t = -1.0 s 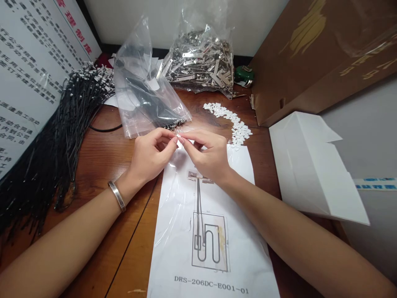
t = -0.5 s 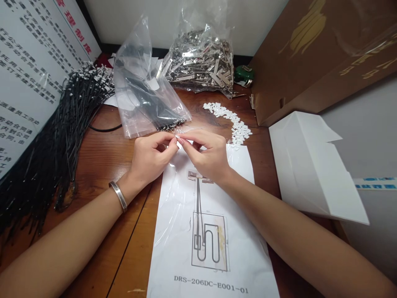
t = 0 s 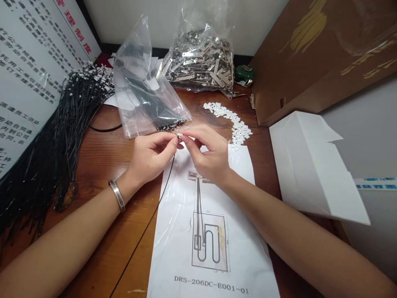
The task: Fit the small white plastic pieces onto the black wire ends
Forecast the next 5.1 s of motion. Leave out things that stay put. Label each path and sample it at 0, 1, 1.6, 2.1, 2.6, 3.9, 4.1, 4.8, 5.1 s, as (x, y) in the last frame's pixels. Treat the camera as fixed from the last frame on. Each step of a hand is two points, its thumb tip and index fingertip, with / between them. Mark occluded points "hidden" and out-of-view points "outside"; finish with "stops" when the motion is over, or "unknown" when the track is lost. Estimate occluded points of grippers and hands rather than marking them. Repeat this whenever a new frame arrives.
thin black wire: (153, 215) (151, 215) (151, 215) (161, 213) (155, 213) (152, 213) (151, 213) (146, 213) (159, 201)
small white plastic piece: (180, 136) (180, 140) (180, 139) (180, 139) (181, 140) (181, 141) (182, 139) (179, 138) (202, 118)
left hand: (177, 140)/(184, 144) (178, 144)/(183, 147) (178, 143)/(183, 147) (178, 143)/(183, 148) (177, 146)/(185, 147) (179, 147)/(183, 151) (179, 146)/(182, 148) (177, 143)/(181, 144) (187, 154)/(189, 145)
right hand: (183, 138)/(176, 137) (184, 141)/(177, 142) (185, 141)/(178, 143) (185, 143)/(176, 140) (184, 143)/(178, 142) (184, 144)/(175, 141) (184, 143)/(177, 140) (185, 140)/(177, 141) (206, 121)/(200, 120)

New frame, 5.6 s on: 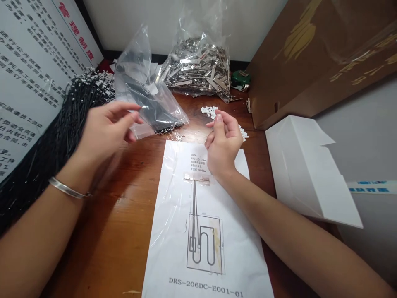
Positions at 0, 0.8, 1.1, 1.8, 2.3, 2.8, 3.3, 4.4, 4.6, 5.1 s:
left hand: (147, 115)/(144, 112) (147, 137)/(145, 130) (147, 131)/(147, 125) (144, 134)/(141, 132) (145, 142)/(147, 131) (148, 148)/(149, 137) (150, 160)/(155, 149) (148, 140)/(151, 137) (149, 140)/(149, 137) (150, 143)/(153, 139)
right hand: (218, 122)/(212, 112) (204, 122)/(200, 118) (203, 122)/(198, 118) (202, 122)/(198, 121) (177, 139)/(176, 122) (170, 143)/(170, 128) stops

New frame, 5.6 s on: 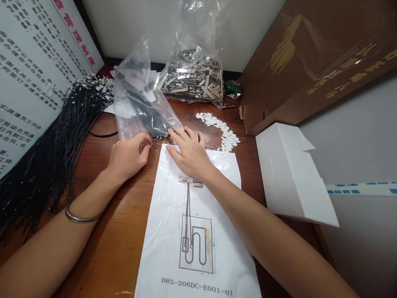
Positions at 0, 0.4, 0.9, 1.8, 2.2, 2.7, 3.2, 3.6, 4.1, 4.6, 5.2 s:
thin black wire: (157, 150) (161, 151) (171, 152) (146, 217) (120, 219) (136, 220) (131, 216) (130, 216) (131, 216) (120, 214) (99, 225)
small white plastic piece: hidden hidden hidden hidden hidden (184, 135) (173, 137) (170, 138) (169, 141) stops
left hand: (147, 146)/(147, 143) (156, 150)/(159, 153) (174, 144)/(172, 137) (160, 137)/(162, 134) (171, 155)/(168, 154) (173, 144)/(168, 152) (168, 146)/(163, 144) (167, 143)/(163, 146) (173, 147)/(169, 147) stops
right hand: (169, 145)/(168, 131) (169, 146)/(167, 132) (167, 144)/(170, 125) (228, 146)/(217, 147) (229, 153)/(222, 151) (186, 136)/(187, 139) (172, 136)/(174, 138) (170, 139)/(170, 140) (170, 139)/(170, 140) (170, 138)/(170, 141) (169, 140)/(169, 144)

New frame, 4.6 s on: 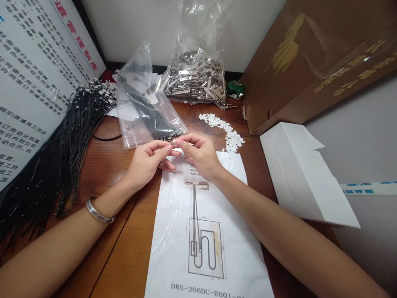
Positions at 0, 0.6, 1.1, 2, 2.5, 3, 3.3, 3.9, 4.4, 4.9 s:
thin black wire: (127, 219) (108, 230) (116, 224) (124, 220) (109, 229) (131, 221) stops
right hand: (176, 140)/(176, 143) (175, 142)/(175, 146) (175, 141)/(175, 145) (173, 143)/(175, 147) (172, 144)/(173, 149) (173, 146)/(172, 150) (174, 147)/(172, 152) stops

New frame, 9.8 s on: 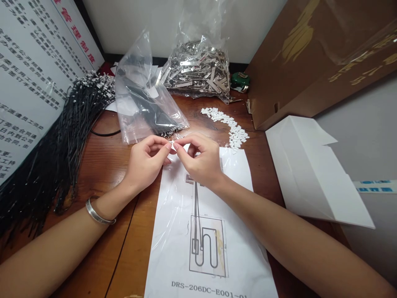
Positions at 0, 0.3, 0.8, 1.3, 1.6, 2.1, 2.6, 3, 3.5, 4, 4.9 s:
small white plastic piece: (172, 143) (172, 143) (172, 143) (172, 145) (172, 144) (174, 146) (175, 153) (175, 154) (175, 154) (176, 153) (174, 148)
left hand: (176, 144)/(170, 147) (174, 144)/(169, 147) (174, 144)/(169, 147) (172, 148)/(169, 151) (173, 146)/(169, 149) (177, 148)/(170, 152) (177, 155)/(170, 157) (179, 156)/(170, 158) (178, 158)/(170, 160) (180, 154)/(173, 157) (179, 151)/(172, 152)
right hand: (176, 144)/(174, 149) (176, 145)/(174, 150) (175, 145)/(173, 150) (177, 146)/(174, 151) (175, 145)/(174, 149) (174, 146)/(177, 148) (175, 152)/(181, 154) (176, 153)/(182, 156) (174, 152)/(181, 156) (177, 153)/(182, 155) (172, 147)/(178, 151)

